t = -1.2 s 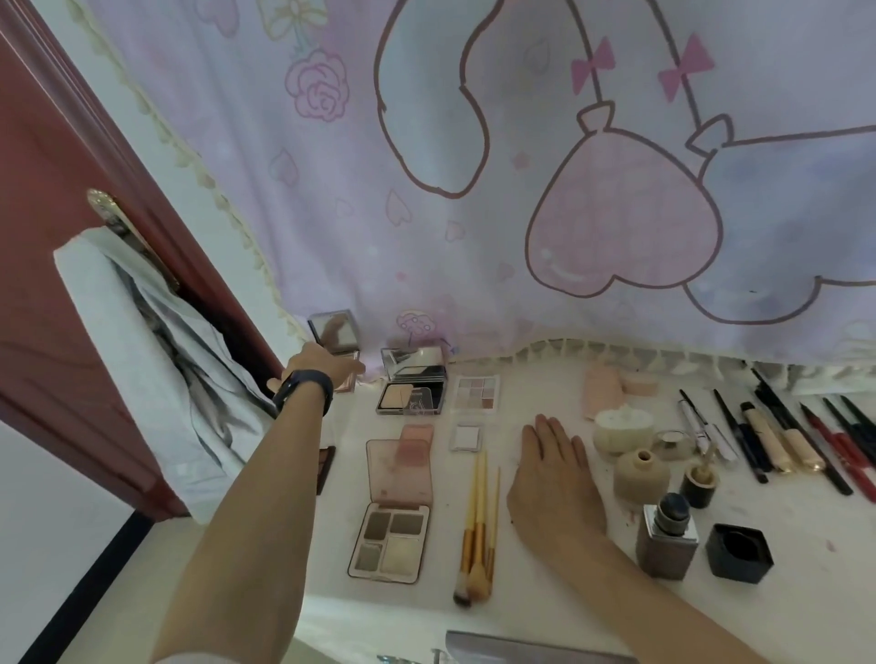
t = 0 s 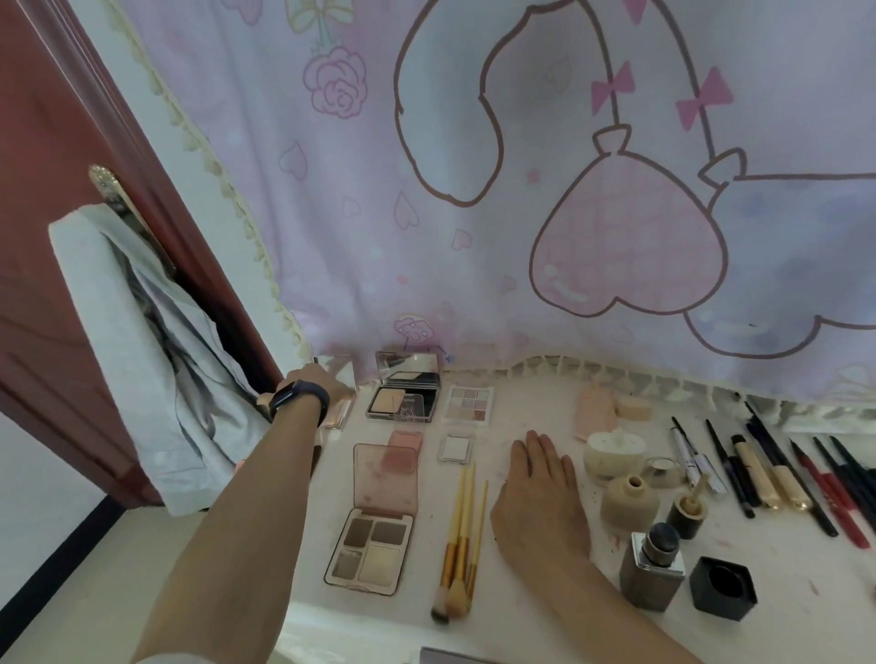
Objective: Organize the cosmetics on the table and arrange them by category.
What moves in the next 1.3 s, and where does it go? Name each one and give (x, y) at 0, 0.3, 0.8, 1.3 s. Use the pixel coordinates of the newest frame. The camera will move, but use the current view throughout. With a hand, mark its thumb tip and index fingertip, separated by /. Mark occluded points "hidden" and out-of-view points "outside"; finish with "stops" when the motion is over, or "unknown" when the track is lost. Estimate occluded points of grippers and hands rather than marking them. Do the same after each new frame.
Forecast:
small clear makeup compact with mirrored lid: (338, 389) (339, 390) (331, 409) (331, 409)
left hand: (357, 390)/(324, 389) (352, 360)/(338, 354) (442, 530)/(440, 493) outside/(586, 585)
right hand: (510, 477)/(521, 428) (507, 480)/(518, 430) outside/(543, 602) outside/(799, 639)

